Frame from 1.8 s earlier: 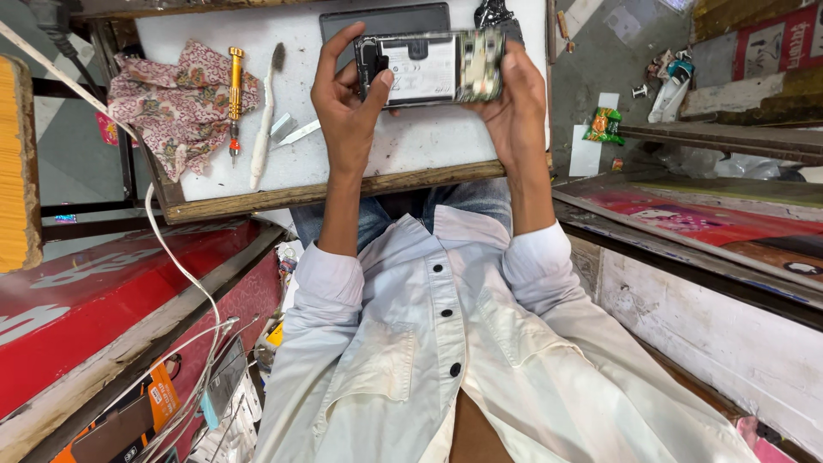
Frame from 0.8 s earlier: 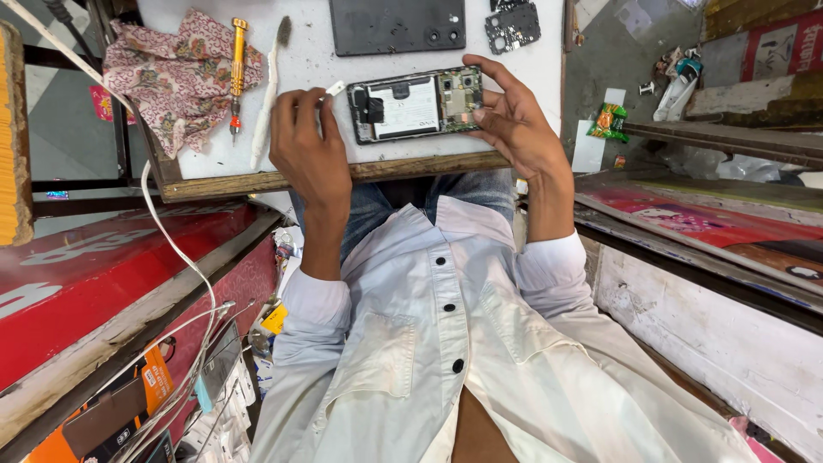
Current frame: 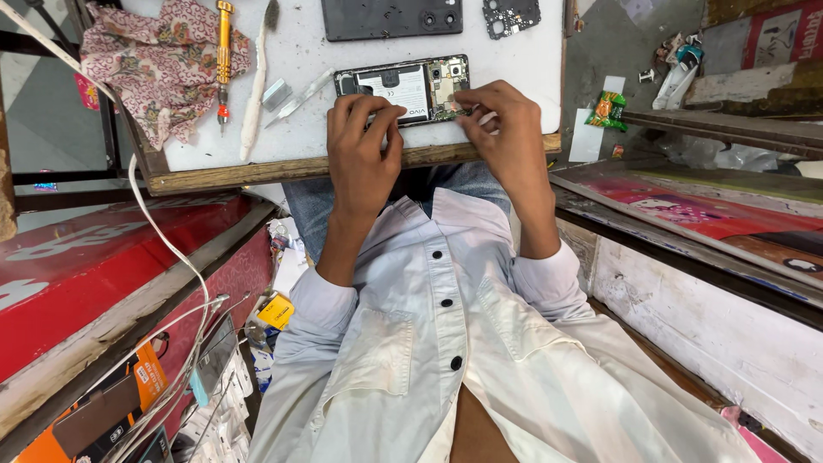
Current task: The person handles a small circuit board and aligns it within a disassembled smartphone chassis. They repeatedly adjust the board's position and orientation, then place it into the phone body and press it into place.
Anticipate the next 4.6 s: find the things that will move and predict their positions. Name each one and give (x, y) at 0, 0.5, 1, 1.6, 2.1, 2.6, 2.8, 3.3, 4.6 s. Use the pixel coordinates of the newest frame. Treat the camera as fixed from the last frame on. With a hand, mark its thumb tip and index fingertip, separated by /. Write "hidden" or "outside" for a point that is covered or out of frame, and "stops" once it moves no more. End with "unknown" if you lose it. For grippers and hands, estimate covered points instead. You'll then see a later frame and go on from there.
left hand: (395, 126)/(399, 112) (409, 129)/(410, 116) (445, 121)/(441, 114) (442, 126)/(452, 107) (443, 128)/(444, 119) (444, 117)/(449, 95) (440, 118)/(451, 96) (439, 125)/(451, 108) (444, 123)/(446, 119)
right hand: (460, 119)/(455, 95) (454, 123)/(452, 113) (459, 116)/(459, 111) (462, 113)/(462, 111) (471, 113)/(468, 110) (486, 125)/(475, 108) (484, 130)/(469, 110) (479, 139)/(459, 112) (483, 140)/(460, 113)

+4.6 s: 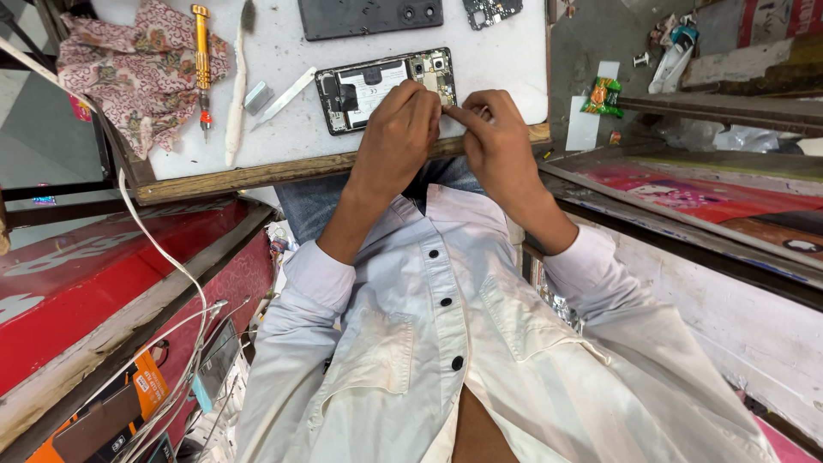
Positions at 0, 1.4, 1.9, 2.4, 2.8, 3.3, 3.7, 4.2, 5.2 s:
right hand: (472, 132)/(448, 106) (450, 102)/(456, 81) stops

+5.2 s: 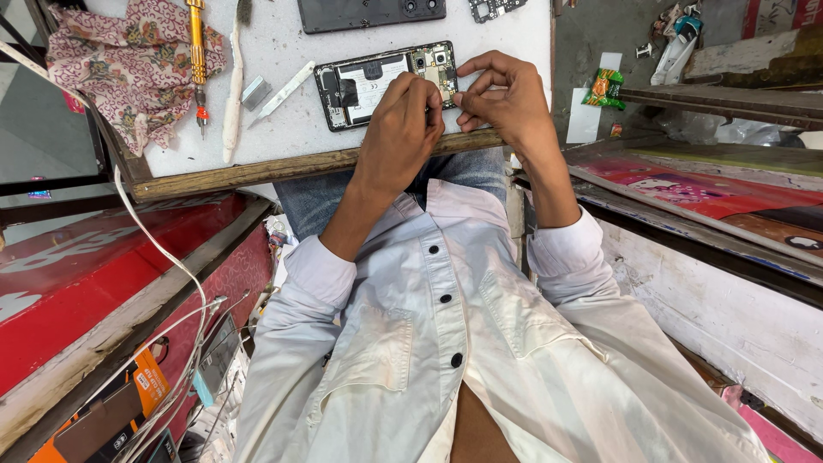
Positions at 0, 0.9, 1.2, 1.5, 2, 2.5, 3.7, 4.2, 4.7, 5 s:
left hand: (435, 111)/(432, 100) (439, 109)/(435, 100) (439, 106)/(435, 99) (438, 109)/(434, 100) (442, 103)/(437, 99) (440, 109)/(439, 101) (438, 114)/(438, 105) (435, 122)/(438, 114) (413, 117)/(413, 102) (408, 134)/(410, 111)

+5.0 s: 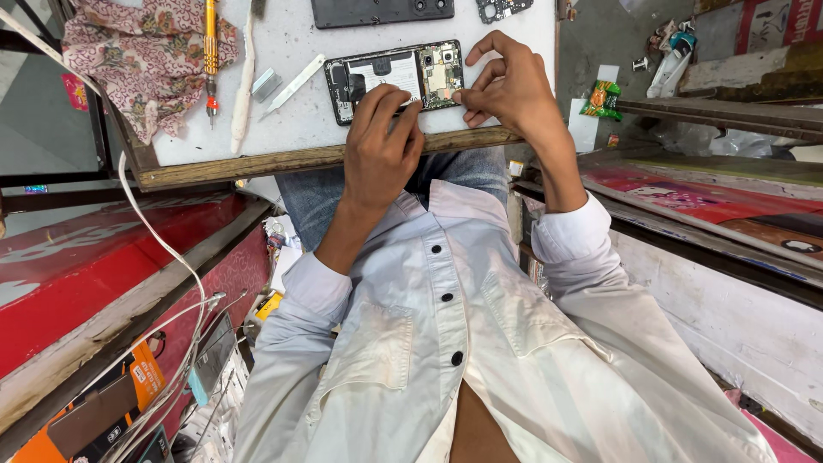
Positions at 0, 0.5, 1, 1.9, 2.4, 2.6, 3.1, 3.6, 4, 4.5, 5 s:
left hand: (412, 127)/(415, 104) (420, 133)/(422, 109) (424, 133)/(425, 108) (422, 125)/(417, 104) (418, 116)/(419, 93) (422, 120)/(424, 89) (425, 125)/(429, 93) stops
right hand: (456, 94)/(468, 63) (458, 95)/(467, 67) (456, 92)/(467, 62) (444, 102)/(445, 87) (440, 109)/(443, 94) (441, 109)/(444, 92) (451, 106)/(449, 85) (443, 83)/(467, 45) (440, 90)/(467, 40) stops

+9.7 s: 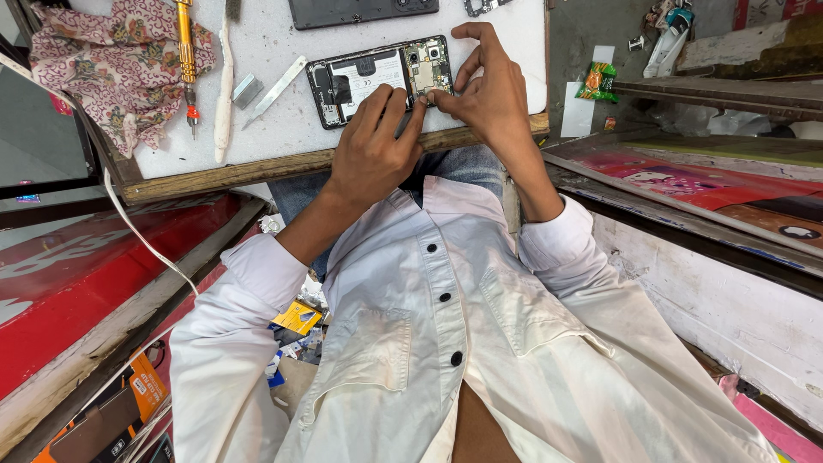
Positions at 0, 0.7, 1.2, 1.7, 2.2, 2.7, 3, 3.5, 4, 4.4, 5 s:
left hand: (410, 138)/(420, 98) (409, 137)/(411, 112) (415, 140)/(419, 98) (414, 129)/(419, 92) (424, 96)/(426, 89) (422, 93)/(416, 88) (425, 97)/(415, 93) (421, 97)/(418, 90) (419, 103)/(416, 94) stops
right hand: (434, 95)/(459, 32) (435, 94)/(458, 31) (434, 92)/(459, 29) (433, 91)/(460, 29) (436, 95)/(458, 34) (432, 92)/(435, 82) (430, 92)/(431, 85) (432, 94)/(434, 84) (440, 94)/(438, 75) (437, 94)/(459, 40) (432, 95)/(467, 29)

